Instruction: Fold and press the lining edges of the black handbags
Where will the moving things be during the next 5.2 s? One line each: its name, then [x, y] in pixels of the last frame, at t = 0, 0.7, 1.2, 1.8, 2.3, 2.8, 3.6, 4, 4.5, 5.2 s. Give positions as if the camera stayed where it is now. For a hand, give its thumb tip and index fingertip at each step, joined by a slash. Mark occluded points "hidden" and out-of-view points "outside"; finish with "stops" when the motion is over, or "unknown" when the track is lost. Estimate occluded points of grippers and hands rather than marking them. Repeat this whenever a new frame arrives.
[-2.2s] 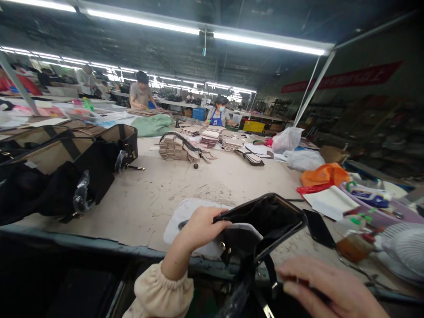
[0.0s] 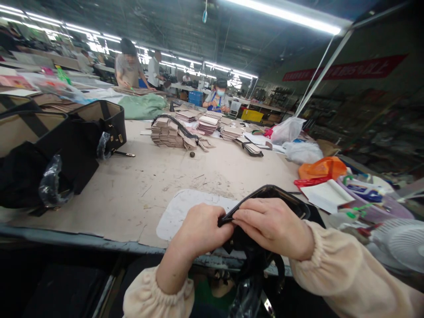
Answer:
black handbag: [256, 247] [259, 249] [259, 247] [259, 245] [259, 245] [260, 240] [260, 238] [258, 238] [256, 239] [255, 239]
left hand: [230, 223]/[222, 228] [232, 219]/[236, 218] [228, 217]/[231, 220] [229, 220]/[230, 226] [230, 221]/[230, 228] [230, 213]/[238, 211] [231, 209]/[235, 207] [228, 209]/[230, 203] [229, 211]/[230, 207] [230, 212]/[231, 206]
right hand: [239, 221]/[234, 221] [238, 214]/[237, 218] [236, 213]/[238, 217] [236, 212]/[241, 220] [237, 211]/[241, 220] [242, 211]/[239, 214] [245, 209]/[240, 205] [242, 207]/[235, 210] [239, 205]/[238, 208] [238, 205]/[236, 211]

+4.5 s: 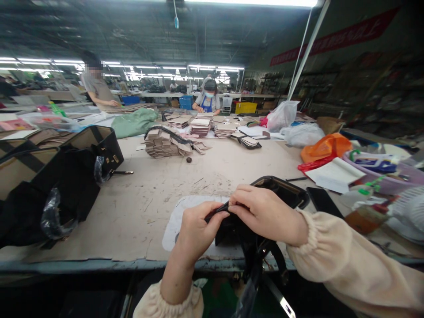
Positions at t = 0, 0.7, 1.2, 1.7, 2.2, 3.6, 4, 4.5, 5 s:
black handbag: [256, 239] [255, 240] [256, 242] [257, 238] [257, 233] stops
left hand: [225, 214]/[226, 209] [227, 215]/[227, 209] [228, 214]/[229, 212] [226, 213]/[229, 216] [224, 211]/[226, 214] [233, 207]/[235, 213] stops
right hand: [233, 207]/[233, 210] [232, 207]/[232, 212] [233, 207]/[235, 211] [234, 206]/[241, 211] [241, 203]/[246, 207] [241, 199]/[250, 201] [243, 201]/[239, 203] [240, 193]/[242, 200] [243, 200]/[237, 201]

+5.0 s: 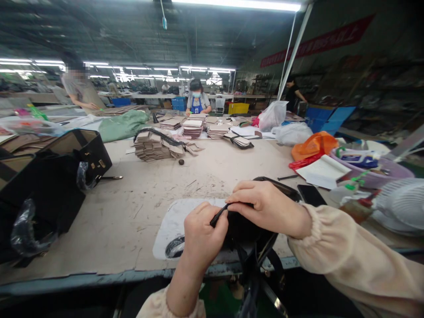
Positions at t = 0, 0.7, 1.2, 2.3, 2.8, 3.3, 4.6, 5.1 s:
right hand: [233, 204]/[228, 204] [235, 202]/[229, 207] [232, 202]/[229, 210] [233, 207]/[230, 210] [230, 195]/[233, 202] [249, 204]/[247, 196] [244, 192]/[249, 196] [244, 190]/[248, 194]

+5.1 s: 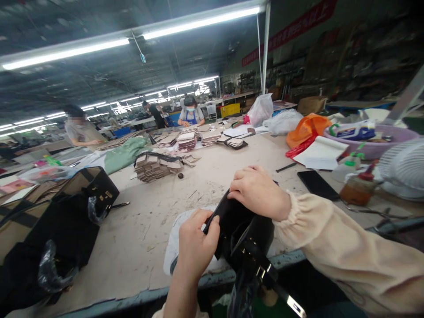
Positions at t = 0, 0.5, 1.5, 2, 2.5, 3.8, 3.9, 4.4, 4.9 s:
black handbag: [244, 234] [248, 234] [251, 232] [250, 233] [252, 231] [256, 232] stops
left hand: [216, 217]/[218, 222] [220, 210]/[213, 227] [222, 210]/[211, 225] [223, 211]/[212, 226] [223, 211]/[211, 226] [228, 199]/[221, 211] [228, 199]/[221, 212] [231, 202]/[223, 215] [238, 205]/[233, 213]
right hand: [229, 193]/[235, 196] [235, 195]/[240, 196] [238, 187]/[243, 190] [238, 188]/[243, 188] [243, 186]/[245, 187] [249, 199]/[250, 183] [253, 203]/[254, 187] [259, 184]/[261, 187] [255, 182]/[259, 185]

